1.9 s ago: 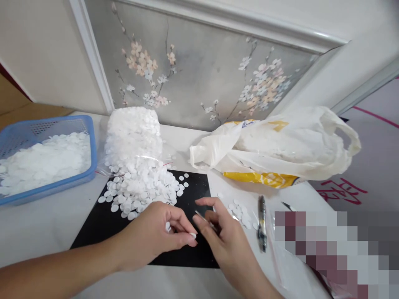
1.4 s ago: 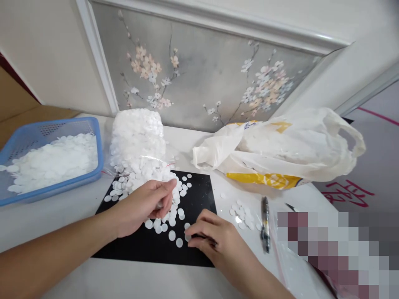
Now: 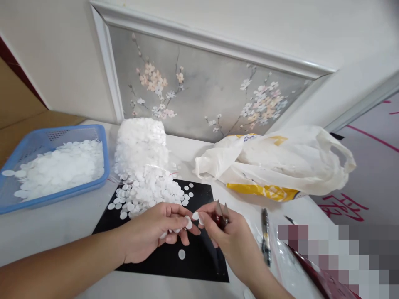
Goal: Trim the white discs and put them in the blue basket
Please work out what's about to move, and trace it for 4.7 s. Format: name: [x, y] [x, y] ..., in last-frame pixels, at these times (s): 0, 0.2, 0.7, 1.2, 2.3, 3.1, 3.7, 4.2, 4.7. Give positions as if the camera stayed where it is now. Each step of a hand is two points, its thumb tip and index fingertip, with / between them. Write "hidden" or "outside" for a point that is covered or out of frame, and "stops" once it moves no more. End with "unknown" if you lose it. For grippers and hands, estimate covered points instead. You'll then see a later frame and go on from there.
red-handled thread snips: [221, 218] [200, 243] [207, 232] [219, 215] [214, 217] [213, 220] [212, 222] [202, 225] [215, 216]
handful of white discs: [178, 228] [171, 227] [176, 230] [179, 228] [169, 217] [163, 216] [169, 229] [162, 212] [170, 216]
white disc: hidden hidden hidden hidden hidden hidden hidden [187, 222] [192, 216]
left hand: [192, 220]/[192, 220] [184, 216]/[186, 215] [190, 213]/[187, 223] [189, 219]/[190, 220] [181, 197]/[180, 214] [174, 198]/[181, 203] [192, 213]/[184, 219] [179, 188]/[170, 212] [192, 210]/[186, 218]
right hand: [198, 212]/[198, 222] [191, 224]/[180, 227] [189, 221]/[184, 219] [195, 209]/[202, 219] [189, 213]/[191, 215] [215, 179]/[211, 181] [190, 218]/[193, 227] [189, 220]/[189, 228] [193, 210]/[192, 223]

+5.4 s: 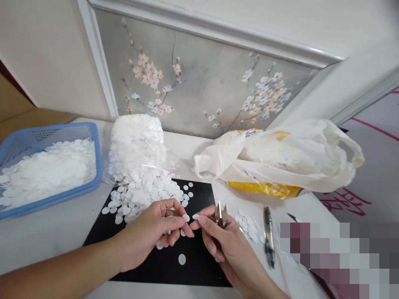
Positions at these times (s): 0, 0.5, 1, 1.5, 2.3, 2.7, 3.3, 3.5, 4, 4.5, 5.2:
red-handled thread snips: [221, 218] [220, 222] [220, 223] [198, 233] [199, 204] [208, 208] [222, 221] [224, 221] [223, 223] [216, 229] [198, 253]
handful of white discs: [170, 218] [168, 228] [170, 228] [163, 219] hidden hidden [168, 227] [170, 226] [168, 219] [167, 217] [168, 223]
white disc: [196, 217] [193, 221] [192, 224] hidden hidden hidden hidden hidden hidden hidden hidden
white disc: hidden hidden hidden hidden hidden [188, 214] [195, 226] [197, 225] [197, 224] hidden hidden
left hand: [188, 220]/[185, 220] [182, 222]/[185, 221] [188, 211]/[189, 224] [178, 203]/[175, 205] [176, 207]/[169, 210] [179, 203]/[178, 215] [189, 214]/[186, 219] [188, 212]/[187, 220] [189, 220]/[192, 219] [190, 212]/[182, 219] [181, 208]/[185, 214]
right hand: [198, 213]/[200, 221] [193, 217]/[199, 221] [192, 220]/[196, 225] [189, 232]/[187, 236] [191, 200]/[184, 198] [189, 210]/[195, 216] [196, 220]/[202, 222] [198, 220]/[204, 221] [198, 221]/[203, 223] [190, 233]/[196, 237] [191, 261]/[183, 256]

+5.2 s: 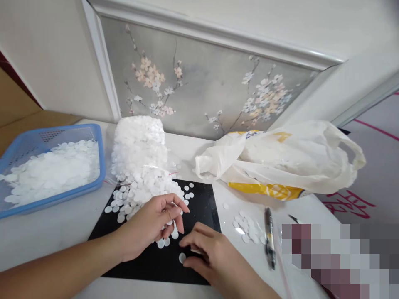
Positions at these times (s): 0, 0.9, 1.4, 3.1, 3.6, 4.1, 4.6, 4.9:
red-handled thread snips: [198, 252] [211, 258] [195, 238] [180, 238] [207, 220] [212, 219] [216, 224] [212, 225]
handful of white discs: [168, 222] [169, 237] hidden hidden hidden hidden hidden hidden
white disc: [182, 258] [182, 235] hidden hidden hidden hidden hidden hidden
left hand: [182, 207]/[185, 213] [192, 211]/[187, 230] [175, 188]/[163, 211] [70, 145]/[66, 155] [114, 175]/[133, 177] [71, 143]/[80, 146] [187, 213]/[194, 218] [182, 211]/[190, 217]
right hand: [191, 259]/[183, 254] [198, 233]/[192, 242] [181, 235]/[182, 240] [183, 233]/[169, 229] [189, 218]/[189, 220] [188, 216]/[190, 219] [188, 222]/[192, 225] [187, 225]/[192, 231]

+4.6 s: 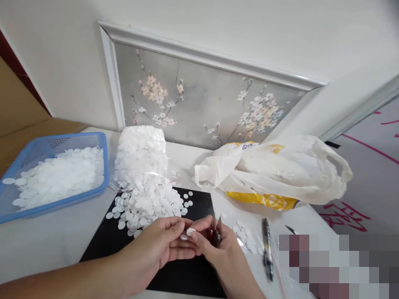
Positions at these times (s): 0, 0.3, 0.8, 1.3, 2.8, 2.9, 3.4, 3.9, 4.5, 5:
red-handled thread snips: [216, 232] [212, 232] [215, 234] [203, 236] [195, 248] [195, 248] [195, 248] [198, 246] [196, 248] [219, 252]
white disc: [190, 233] [186, 235] [189, 234] [184, 231] [188, 243] [188, 243] [189, 243] [188, 243] [189, 246] [188, 246]
left hand: [188, 220]/[194, 225] [183, 217]/[191, 224] [195, 239]/[191, 238] [192, 232]/[184, 238] [194, 245]/[184, 248] [194, 246]/[184, 247] [194, 248]/[184, 249] [193, 247]/[184, 248] [194, 249]/[185, 250] [192, 240]/[188, 248]
right hand: [189, 228]/[192, 232] [188, 231]/[193, 238] [191, 228]/[196, 240] [209, 236]/[192, 228] [201, 250]/[192, 251] [201, 250]/[192, 251] [202, 250]/[194, 251] [206, 245]/[197, 249] [204, 250]/[196, 255] [199, 243]/[199, 250]

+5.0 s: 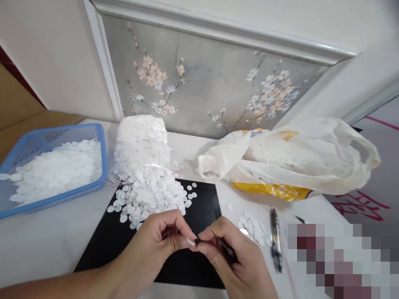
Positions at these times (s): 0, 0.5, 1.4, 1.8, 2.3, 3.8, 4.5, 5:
red-handled thread snips: [224, 248] [219, 262] [240, 215] [215, 226] [200, 232] [246, 218] stops
small bunch of white discs: hidden hidden [166, 237] hidden hidden [170, 241] [179, 227] [171, 217]
left hand: [194, 235]/[191, 244] [197, 238]/[193, 249] [184, 216]/[177, 223] [193, 223]/[186, 230] [194, 225]/[187, 234] [178, 203]/[190, 218] [186, 226]/[191, 202] [187, 220]/[193, 208]
right hand: [202, 238]/[202, 245] [200, 250]/[198, 257] [229, 205]/[220, 207] [215, 224]/[201, 212] [205, 239]/[194, 216] [233, 216]/[239, 227] [233, 203]/[225, 207] [229, 205]/[224, 210]

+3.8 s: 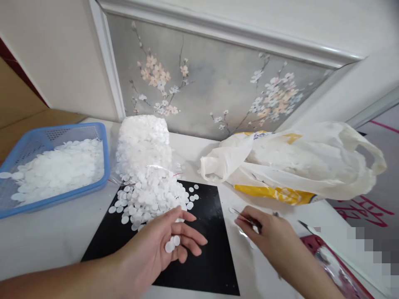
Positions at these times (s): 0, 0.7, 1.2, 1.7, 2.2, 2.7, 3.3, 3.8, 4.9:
red-handled thread snips: [249, 221] [250, 218] [248, 220] [229, 229] [196, 251] [208, 248] [223, 212] [209, 247] [187, 241]
small bunch of white discs: [173, 243] [181, 230] [174, 220] hidden hidden hidden hidden hidden hidden
left hand: [181, 205]/[192, 221] [189, 229]/[193, 204] [190, 222]/[196, 210] [70, 136]/[77, 147] [157, 264]/[178, 240] [152, 237]/[164, 219] [147, 234]/[165, 233] [153, 250]/[150, 237] [143, 239]/[144, 244]
right hand: [236, 219]/[241, 230] [237, 206]/[228, 209] [233, 208]/[226, 212] [215, 218]/[207, 222] [190, 243]/[178, 249] [190, 248]/[187, 252] [212, 207]/[210, 211] [192, 252]/[191, 250] [175, 232]/[171, 243]

